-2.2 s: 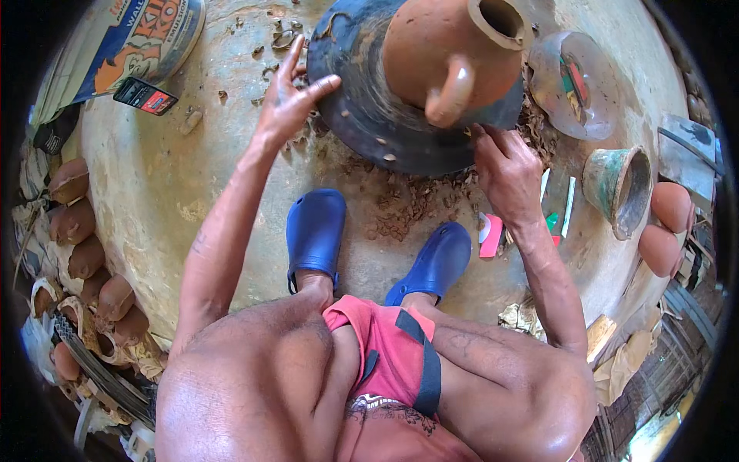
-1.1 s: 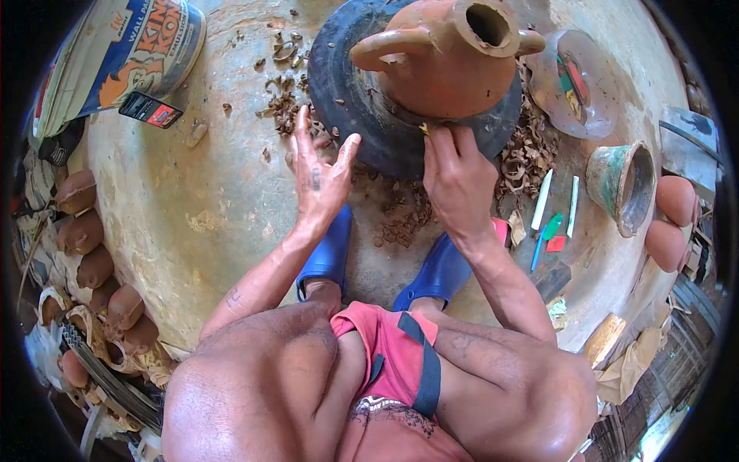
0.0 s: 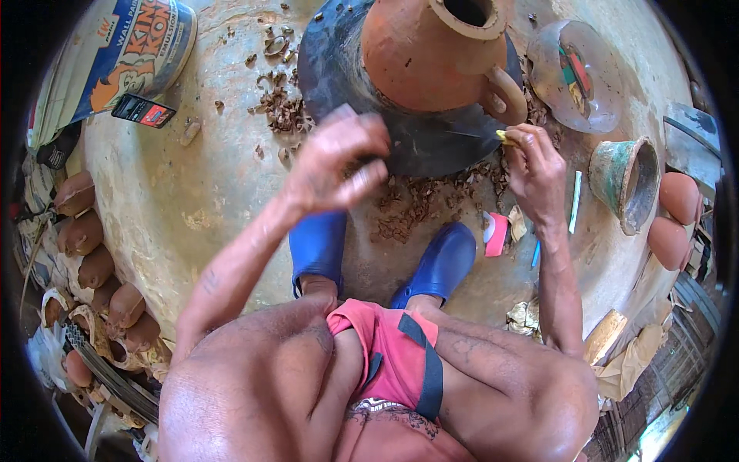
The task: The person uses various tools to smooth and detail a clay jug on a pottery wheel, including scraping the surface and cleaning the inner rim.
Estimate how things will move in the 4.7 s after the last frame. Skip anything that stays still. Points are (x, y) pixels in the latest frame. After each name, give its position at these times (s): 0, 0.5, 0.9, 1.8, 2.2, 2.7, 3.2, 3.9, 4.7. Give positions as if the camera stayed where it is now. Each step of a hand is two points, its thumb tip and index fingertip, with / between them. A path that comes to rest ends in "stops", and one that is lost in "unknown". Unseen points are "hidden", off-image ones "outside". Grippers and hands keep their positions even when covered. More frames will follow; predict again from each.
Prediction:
two-handled clay jug: (435, 52) (436, 51) (424, 47) (428, 43) (428, 43) (428, 43) (428, 43) (383, 51) (404, 41)
dark round pottery wheel: (410, 79) (410, 76) (408, 76) (410, 75) (410, 75) (410, 75) (410, 75) (388, 72) (403, 74)
yellow-handled putty knife: (494, 135) (421, 119) (463, 129) (529, 150) (531, 251) (507, 288) (507, 288) hidden hidden
dark grey sponge block: (557, 277) (557, 277) (557, 277) (557, 277) (557, 277) (560, 286) (580, 176) (539, 82) (498, 99)
left hand: (377, 177)/(376, 159) (350, 123)/(303, 91) (322, 75)/(295, 45) (432, 248)/(460, 234) (294, 95)/(287, 75) (296, 68)/(291, 51) (296, 91)/(295, 84) (292, 65)/(276, 52) (318, 85)/(296, 44)
right hand: (511, 146)/(510, 134) (428, 144)/(424, 127) (492, 139)/(480, 118) (528, 164)/(532, 149) (525, 260)/(530, 261) (551, 288)/(568, 291) (549, 194)/(585, 165) (490, 117)/(515, 67) (469, 116)/(477, 78)

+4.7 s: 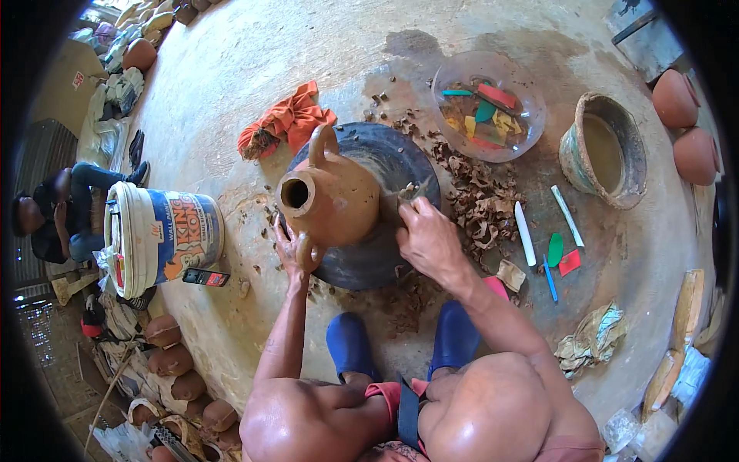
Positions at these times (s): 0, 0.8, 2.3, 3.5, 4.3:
dark grey sponge block: (406, 201) (373, 169) (363, 195) (362, 235) (398, 229)
left hand: (317, 235)/(289, 212) (303, 243)/(289, 242) (305, 245)/(311, 242) (336, 265)/(340, 259) (326, 262)/(331, 257)
right hand: (404, 221)/(397, 188) (391, 185)/(391, 138) (391, 209)/(378, 171) (395, 239)/(376, 220) (407, 241)/(397, 237)

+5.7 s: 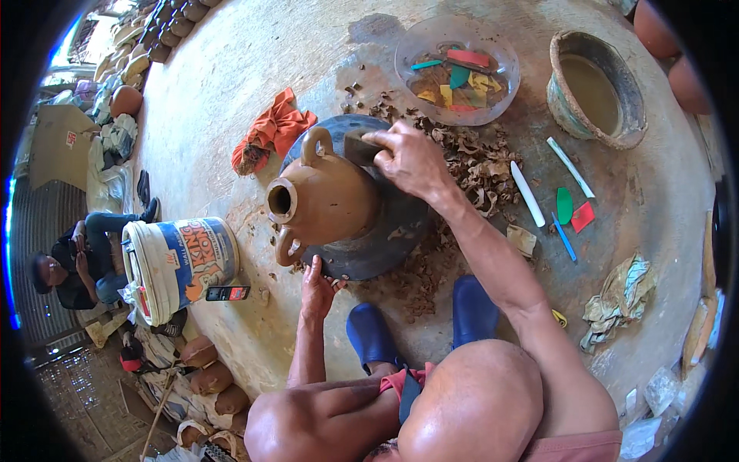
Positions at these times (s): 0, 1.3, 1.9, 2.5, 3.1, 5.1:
dark grey sponge block: (363, 147) (335, 203) (357, 264) (398, 243) (608, 261) (598, 264)
green plastic smoothing rib: (563, 206) (563, 206) (563, 206) (563, 206) (563, 206) (453, 90)
left hand: (313, 256)/(324, 252) (394, 262)/(406, 270) (317, 260)/(334, 259) (338, 258)/(333, 256) (299, 244)/(294, 235) (321, 260)/(324, 262)
right hand: (380, 155)/(369, 135) (386, 217)/(370, 185) (381, 260)/(374, 231) (436, 257)/(421, 229) (598, 265)/(616, 253) (467, 84)/(464, 84)

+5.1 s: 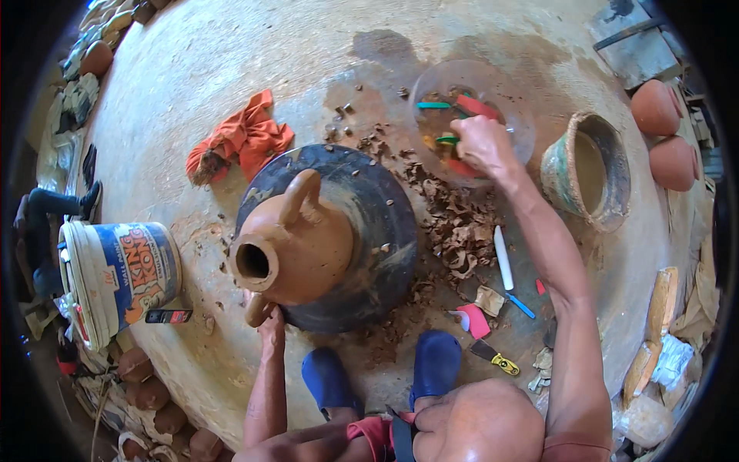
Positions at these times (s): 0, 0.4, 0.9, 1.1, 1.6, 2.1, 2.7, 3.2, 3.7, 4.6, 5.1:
two-handled clay jug: (293, 248) (288, 251) (281, 258) (293, 260) (295, 250) (294, 261) (301, 248) (290, 253) (290, 254) (303, 254) (303, 259)
green plastic smoothing rib: (448, 140) (342, 182) (335, 218) (349, 222) (359, 225) (362, 238) (354, 211) (345, 218) (345, 222) (359, 234) (361, 235)
left hand: (269, 294)/(270, 295) (260, 296)/(256, 279) (278, 304)/(277, 291) (310, 325)/(328, 324) (317, 319)/(339, 319) (291, 309)/(310, 305) (247, 275)/(246, 262) (245, 284)/(249, 270) (239, 283)/(257, 274) (296, 311)/(316, 308) (290, 311)/(307, 307)
right hand: (464, 136)/(458, 133) (359, 180)/(351, 171) (365, 219)/(346, 209) (365, 226)/(352, 217) (370, 228)/(362, 218) (370, 241)/(362, 230) (364, 213)/(356, 204) (358, 224)/(350, 215) (356, 226)/(351, 218) (366, 241)/(362, 231) (366, 243)/(361, 232)

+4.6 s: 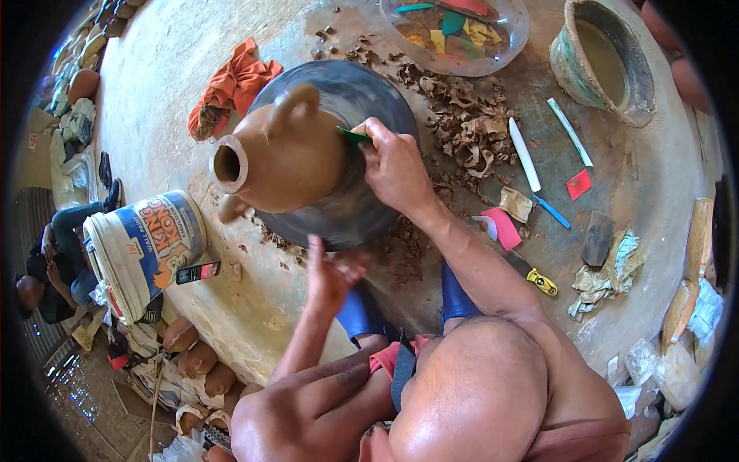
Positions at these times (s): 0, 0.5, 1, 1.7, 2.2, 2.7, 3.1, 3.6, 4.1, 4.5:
two-handled clay jug: (284, 157) (291, 160) (283, 154) (279, 157) (279, 160) (277, 159) (273, 166) (295, 162) (297, 158) (308, 156)
dark round pottery wheel: (333, 156) (333, 155) (331, 155) (321, 157) (327, 155) (318, 155) (317, 159) (331, 156) (319, 158) (321, 158)
green plastic smoothing rib: (353, 136) (355, 135) (344, 135) (339, 148) (340, 157) (343, 160) (346, 181) (336, 121) (338, 114) (343, 101)
left hand: (312, 234)/(335, 231) (307, 237)/(327, 232) (303, 231)/(327, 229) (274, 225)/(293, 215) (287, 231)/(305, 223) (260, 213)/(262, 197) (248, 197)/(259, 188) (251, 173)/(247, 168) (246, 216)/(230, 171) (278, 213)/(256, 164)
right hand: (365, 144)/(359, 135) (364, 146)/(357, 134) (365, 145)/(351, 131) (358, 160)/(348, 144) (356, 168)/(345, 153) (356, 176)/(350, 162) (363, 183)/(357, 167) (342, 124)/(335, 115) (349, 114)/(339, 107) (337, 104)/(329, 96)

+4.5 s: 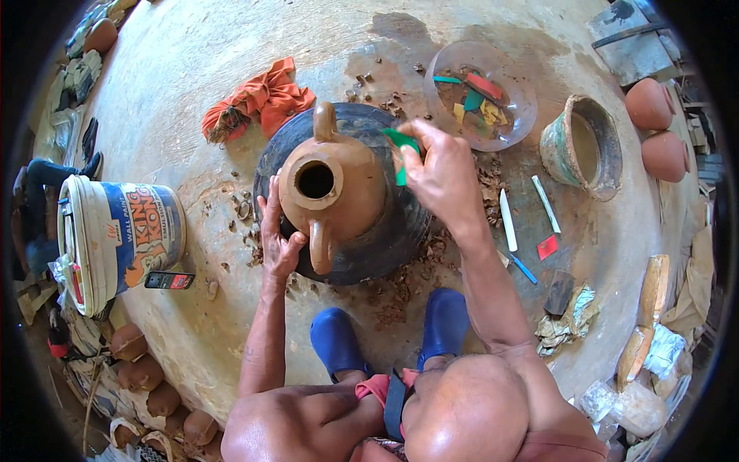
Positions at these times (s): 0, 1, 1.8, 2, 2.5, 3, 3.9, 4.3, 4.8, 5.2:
two-handled clay jug: (333, 188) (331, 185) (329, 182) (325, 182) (320, 182) (319, 183) (314, 186) (314, 185) (322, 179) (325, 182)
green plastic smoothing rib: (401, 150) (380, 126) (377, 162) (368, 162) (353, 166) (353, 180) (389, 168) (375, 223) (385, 189) (345, 145)
left hand: (297, 235)/(273, 182) (311, 235)/(275, 178) (323, 237)/(276, 193) (324, 238)/(272, 197) (332, 235)/(272, 203) (334, 235)/(273, 207) (311, 232)/(283, 196) (310, 231)/(297, 209) (320, 226)/(303, 203) (319, 223)/(298, 198)
right hand: (397, 151)/(389, 142) (380, 124)/(369, 118) (382, 158)/(376, 148) (376, 154)/(366, 143) (371, 152)/(364, 143) (372, 159)/(370, 151) (406, 177)/(394, 161) (394, 227)/(385, 210) (402, 203)/(385, 186) (376, 148)/(351, 131)

